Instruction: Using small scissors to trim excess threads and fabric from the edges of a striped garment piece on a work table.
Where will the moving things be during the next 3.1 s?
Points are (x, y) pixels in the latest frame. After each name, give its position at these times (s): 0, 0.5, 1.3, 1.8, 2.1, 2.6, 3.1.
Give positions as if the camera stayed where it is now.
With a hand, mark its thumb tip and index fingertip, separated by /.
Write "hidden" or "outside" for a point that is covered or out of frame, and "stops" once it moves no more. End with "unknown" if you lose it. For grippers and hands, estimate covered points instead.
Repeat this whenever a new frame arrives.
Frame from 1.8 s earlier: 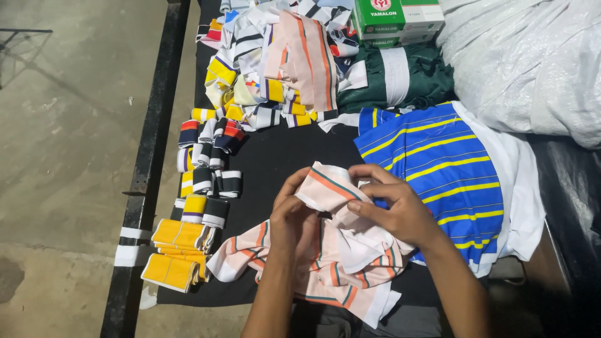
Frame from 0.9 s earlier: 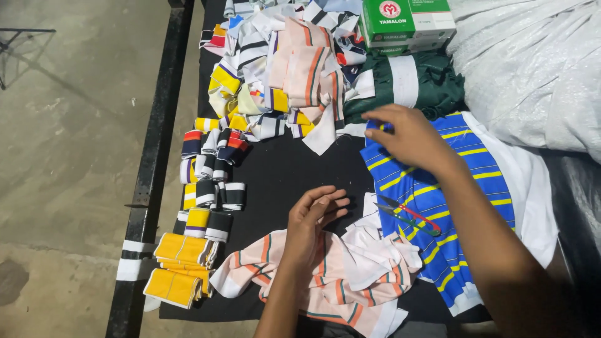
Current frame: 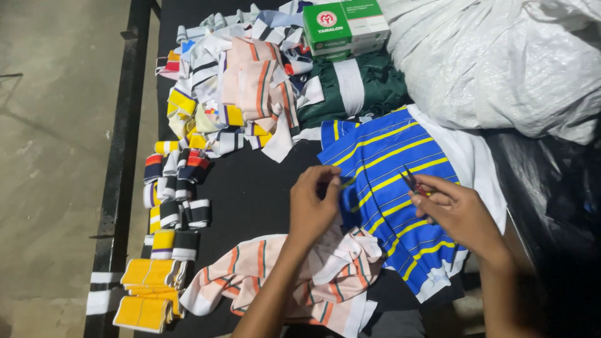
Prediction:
red and green thread snips: (418, 189) (476, 170) (505, 93) (467, 139) (440, 201) (444, 216) (444, 216)
peach striped garment piece: (282, 278) (282, 278) (282, 278) (282, 278) (283, 292) (276, 307) (286, 301)
left hand: (335, 180)/(340, 174) (437, 128)/(433, 117) (406, 133)/(413, 160) (382, 153)/(390, 179) (359, 246)/(363, 249) (354, 284)/(365, 273) (255, 294)/(263, 277)
right hand: (414, 199)/(413, 177) (475, 164)/(458, 157) (510, 77)/(492, 89) (464, 130)/(449, 128) (431, 202)/(440, 186) (361, 280)/(346, 251) (317, 299)/(311, 296)

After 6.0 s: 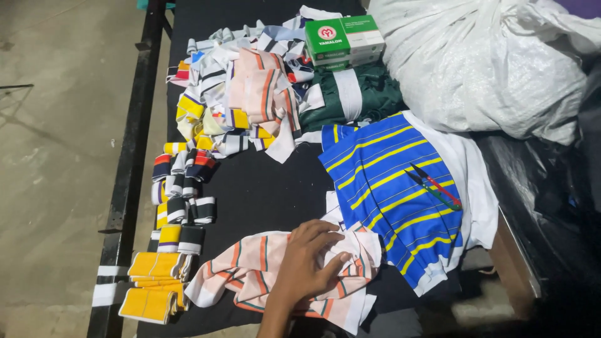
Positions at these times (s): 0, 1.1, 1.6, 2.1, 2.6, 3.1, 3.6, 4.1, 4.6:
peach striped garment piece: (286, 272) (298, 261) (288, 263) (299, 261) (291, 265) (295, 266) (295, 265) (290, 257) (277, 255)
left hand: (350, 256)/(345, 239) (242, 202)/(255, 227) (342, 233)/(337, 211) (256, 206)/(260, 209) (334, 231)/(329, 234) (300, 220)/(296, 206) (297, 220)/(286, 248) (279, 218)/(278, 207) (326, 230)/(320, 227)
right hand: (340, 326)/(339, 319) (331, 240)/(324, 235) (339, 237)/(338, 243) (343, 232)/(333, 228) (345, 238)/(343, 242) (344, 245)/(337, 236) (342, 244)/(338, 237) (347, 232)/(342, 233) (351, 230)/(342, 223)

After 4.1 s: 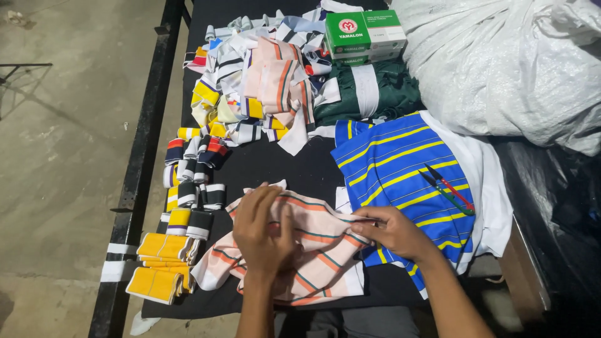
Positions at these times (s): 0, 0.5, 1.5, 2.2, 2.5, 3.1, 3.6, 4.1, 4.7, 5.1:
red and green thread snips: (447, 190) (447, 190) (447, 190) (447, 190) (443, 185) (444, 182) (433, 189) (370, 206) (369, 209) (377, 219)
peach striped garment piece: (296, 247) (282, 244) (281, 247) (282, 247) (281, 247) (280, 247) stops
left hand: (288, 207)/(286, 196) (333, 222)/(327, 219) (335, 225)/(351, 223) (347, 229)/(357, 229) (342, 225)/(348, 214) (341, 224)/(346, 220) (342, 222)/(344, 216) (340, 222)/(344, 208) (337, 218)/(339, 202) (346, 223)/(343, 204)
right hand: (353, 226)/(348, 227) (357, 224)/(348, 217) (355, 209)/(346, 207) (363, 211)/(357, 205) (437, 182)/(440, 172) (438, 183)/(441, 172) (438, 179)/(431, 183) (372, 192)/(357, 213) (374, 203)/(351, 205) (372, 214)/(355, 205)

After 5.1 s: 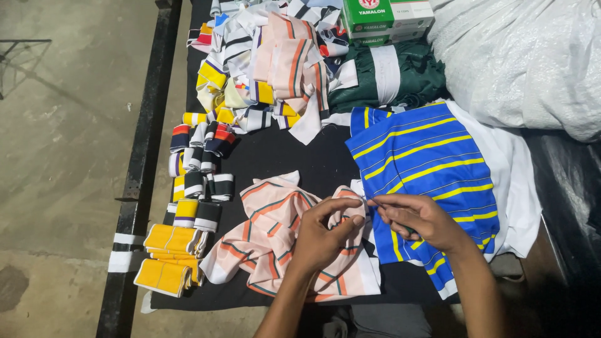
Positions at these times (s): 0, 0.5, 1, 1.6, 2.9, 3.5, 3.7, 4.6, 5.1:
right hand: (392, 210)/(373, 199) (393, 219)/(380, 221) (395, 219)/(382, 220) (395, 218)/(382, 217) (392, 218)/(379, 218) stops

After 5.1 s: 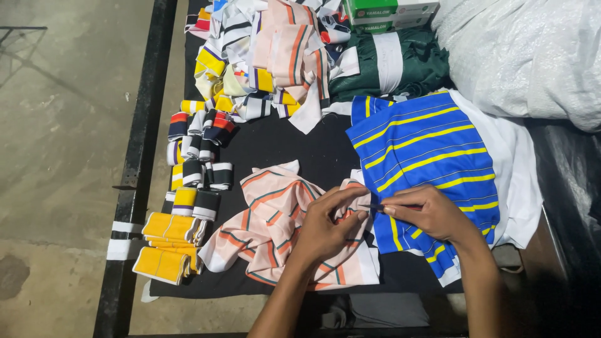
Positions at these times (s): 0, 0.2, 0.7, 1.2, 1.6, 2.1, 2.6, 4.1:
left hand: (366, 214)/(367, 189) (365, 213)/(366, 189) (366, 214)/(367, 189) (367, 215)/(368, 189) (365, 214)/(366, 189) (365, 214)/(366, 188) (365, 215)/(367, 189) (345, 203)/(352, 198)

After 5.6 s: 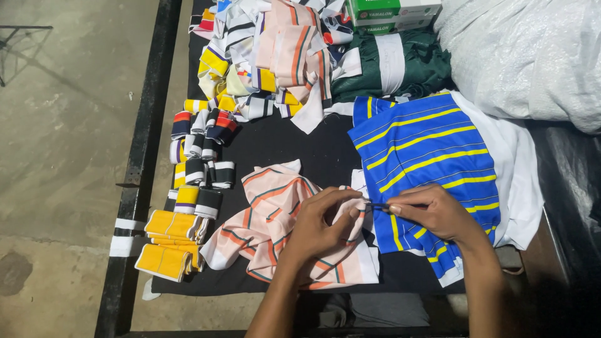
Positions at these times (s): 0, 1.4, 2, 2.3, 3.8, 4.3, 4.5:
left hand: (356, 211)/(362, 193) (350, 212)/(341, 206) (370, 232)/(374, 214) (369, 222)/(367, 200) (365, 217)/(368, 192) (368, 216)/(370, 191) (359, 216)/(362, 196)
right hand: (393, 206)/(380, 204) (410, 214)/(389, 204) (405, 208)/(387, 196) (404, 206)/(386, 195) (396, 211)/(382, 208) stops

